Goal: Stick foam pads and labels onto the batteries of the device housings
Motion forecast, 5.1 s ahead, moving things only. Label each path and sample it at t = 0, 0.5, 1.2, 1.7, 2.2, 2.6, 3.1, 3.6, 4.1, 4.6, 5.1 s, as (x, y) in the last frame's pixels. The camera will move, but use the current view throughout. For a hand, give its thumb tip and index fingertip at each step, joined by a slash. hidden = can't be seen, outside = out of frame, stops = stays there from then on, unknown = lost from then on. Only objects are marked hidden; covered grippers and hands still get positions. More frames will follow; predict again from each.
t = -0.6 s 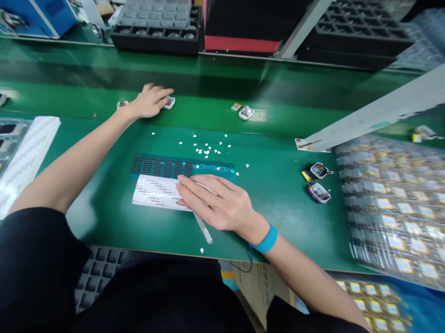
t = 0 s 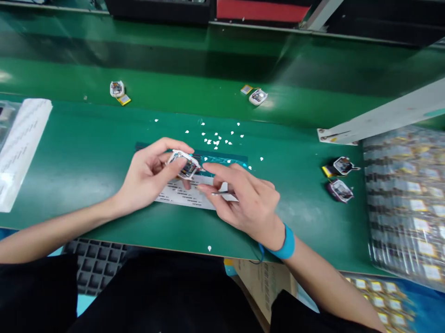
metal tweezers: (226, 192) (208, 200) (209, 201) (207, 197) (201, 206) (214, 196) (243, 172) (225, 170) (225, 167) (225, 171) (228, 170)
white device housing with battery: (184, 165) (181, 179) (181, 185) (182, 184) (182, 183) (181, 189) (190, 193) (188, 185) (179, 159) (180, 161) (196, 202)
left hand: (195, 161)/(193, 156) (188, 179)/(196, 170) (193, 184)/(194, 185) (190, 183)/(189, 171) (189, 186)/(190, 181) (188, 188)/(187, 188) (198, 194)/(196, 192) (195, 184)/(190, 182) (178, 163)/(176, 158) (178, 163)/(177, 160) (193, 207)/(200, 202)
right hand: (206, 181)/(200, 170) (199, 182)/(192, 179) (206, 184)/(192, 181) (211, 181)/(198, 173) (203, 191)/(194, 177) (193, 187)/(190, 185) (236, 156)/(217, 175) (209, 169)/(220, 183) (210, 162)/(215, 179) (210, 166)/(218, 183) (209, 171)/(218, 184)

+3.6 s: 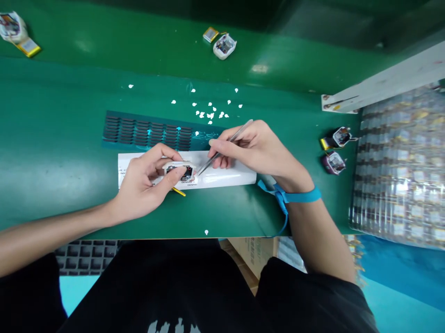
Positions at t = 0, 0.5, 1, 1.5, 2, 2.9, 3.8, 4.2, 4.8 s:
metal tweezers: (224, 149) (222, 145) (223, 150) (227, 149) (221, 148) (250, 129) (234, 138) (265, 121) (225, 139)
white device housing with battery: (179, 172) (165, 139) (166, 142) (189, 194) (187, 190) (184, 172) (189, 180) (184, 168) (179, 161)
left hand: (188, 169)/(181, 167) (164, 144)/(161, 138) (164, 144)/(163, 140) (186, 195)/(195, 189) (183, 192)/(193, 186) (185, 175)/(198, 165) (186, 189)/(212, 172) (179, 166)/(192, 162) (173, 158)/(182, 157)
right hand: (204, 149)/(216, 165) (205, 141)/(210, 160) (205, 146)/(213, 165) (204, 152)/(214, 166) (198, 158)/(209, 168) (234, 118)/(225, 142) (209, 136)/(209, 158) (240, 115)/(222, 123) (203, 140)/(190, 139)

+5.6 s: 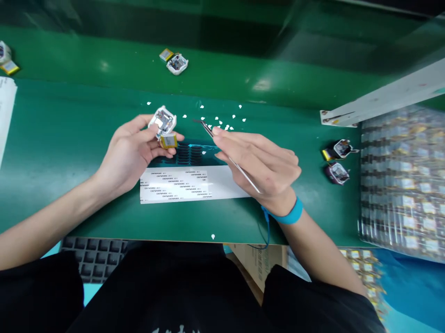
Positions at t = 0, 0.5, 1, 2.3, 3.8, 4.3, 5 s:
metal tweezers: (229, 157) (238, 157) (240, 171) (216, 206) (225, 196) (214, 191) (226, 185)
white device housing with battery: (163, 121) (185, 256) (182, 144) (169, 148) (114, 79) (110, 73) (95, 50)
white device housing with battery: (177, 64) (177, 64) (177, 64) (177, 64) (177, 64) (137, 54) (183, 150)
left hand: (163, 127)/(169, 127) (186, 249)/(187, 258) (183, 147)/(188, 157) (186, 145)/(168, 152) (127, 79)/(109, 65) (142, 67)/(135, 56) (191, 140)/(182, 123)
right hand: (221, 151)/(208, 141) (225, 152)/(215, 140) (226, 166)/(219, 155) (202, 189)/(190, 191) (209, 179)/(199, 173) (204, 180)/(196, 173) (214, 179)/(200, 178)

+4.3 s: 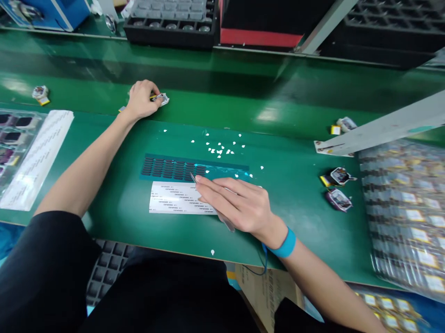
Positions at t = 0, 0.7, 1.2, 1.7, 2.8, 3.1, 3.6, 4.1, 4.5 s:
metal tweezers: (212, 203) (223, 199) (212, 208) (217, 206) (213, 205) (210, 207) (211, 207) (207, 215) (219, 202)
white device housing with battery: (133, 112) (109, 110) stops
white device housing with battery: (161, 99) (188, 168) (193, 188) (190, 189) (194, 197) (194, 198) (195, 199) (194, 196) (193, 196)
left hand: (163, 103)/(159, 96) (195, 160)/(189, 147) (199, 185)/(193, 179) (192, 182)/(188, 180) (197, 192)/(194, 183) (196, 192)/(192, 186) (195, 192)/(192, 189) (196, 192)/(194, 189) (193, 192)/(189, 191)
right hand: (204, 193)/(198, 187) (213, 194)/(201, 192) (197, 192)/(199, 182) (199, 190)/(200, 186) (210, 186)/(200, 181) (210, 188)/(200, 180) (208, 190)/(199, 183) (205, 198)/(195, 185) (200, 190)/(196, 191)

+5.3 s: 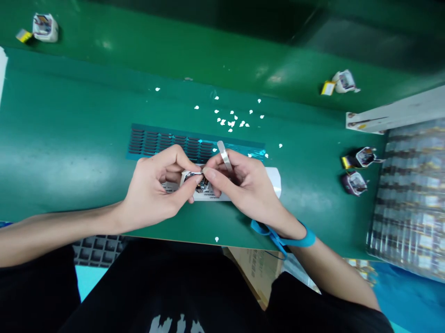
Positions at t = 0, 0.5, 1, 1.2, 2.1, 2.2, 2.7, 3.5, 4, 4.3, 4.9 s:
metal tweezers: (227, 164) (236, 170) (295, 137) (281, 123) (239, 165) (240, 165) (294, 146) (264, 156) (263, 156) (264, 160) (248, 142)
white device housing with battery: (197, 180) (198, 183) (204, 189) (206, 187) (207, 187) (206, 187) (201, 183) (205, 184) (205, 185) (206, 186) (199, 160)
left hand: (203, 180)/(195, 178) (203, 183)/(197, 182) (203, 185)/(214, 186) (201, 184)/(212, 183) (200, 183)/(211, 181) (200, 183)/(211, 181) (207, 186)/(216, 184) (211, 199)/(217, 178) (210, 198)/(218, 177) (205, 186)/(218, 180) (192, 158)/(205, 155)
right hand: (199, 176)/(209, 176) (200, 179)/(213, 177) (317, 104)/(252, 141) (279, 110)/(252, 121) (217, 168)/(227, 180) (220, 164)/(229, 181) (295, 121)/(270, 152) (253, 141)/(236, 162) (249, 143)/(233, 164) (248, 150)/(226, 170) (237, 140)/(223, 152)

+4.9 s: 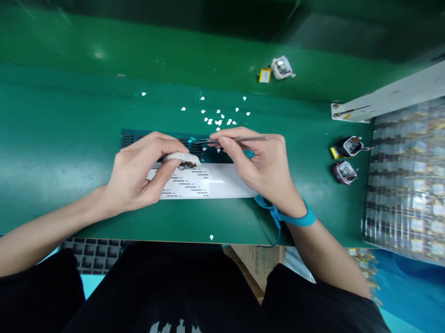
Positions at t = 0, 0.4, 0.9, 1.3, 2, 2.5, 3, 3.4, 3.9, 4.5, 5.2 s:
metal tweezers: (231, 140) (230, 146) (239, 149) (236, 167) (211, 204) (216, 213) (225, 197) (231, 192) (221, 199) (202, 197) (213, 192)
white device housing with battery: (183, 161) (188, 172) (187, 178) (154, 125) (155, 144) (156, 149) (163, 143) (162, 135) (94, 29) stops
white device housing with battery: (282, 68) (282, 68) (282, 68) (282, 68) (282, 68) (282, 68) (282, 68) (282, 68) (282, 68) (247, 54) (194, 174)
left hand: (177, 159)/(191, 156) (183, 168)/(191, 169) (187, 170)/(194, 171) (157, 123)/(164, 129) (170, 150)/(153, 156) (174, 154)/(152, 157) (182, 147)/(172, 140) (177, 138)/(166, 126) (133, 97)/(121, 93) (241, 69)/(235, 60) (194, 166)/(188, 154)
right hand: (220, 139)/(209, 151) (215, 148)/(205, 150) (228, 146)/(206, 139) (226, 161)/(211, 149) (206, 194)/(189, 187) (202, 198)/(189, 192) (210, 183)/(194, 181) (214, 178)/(192, 178) (209, 186)/(196, 179) (194, 188)/(185, 183) (203, 169)/(196, 160)

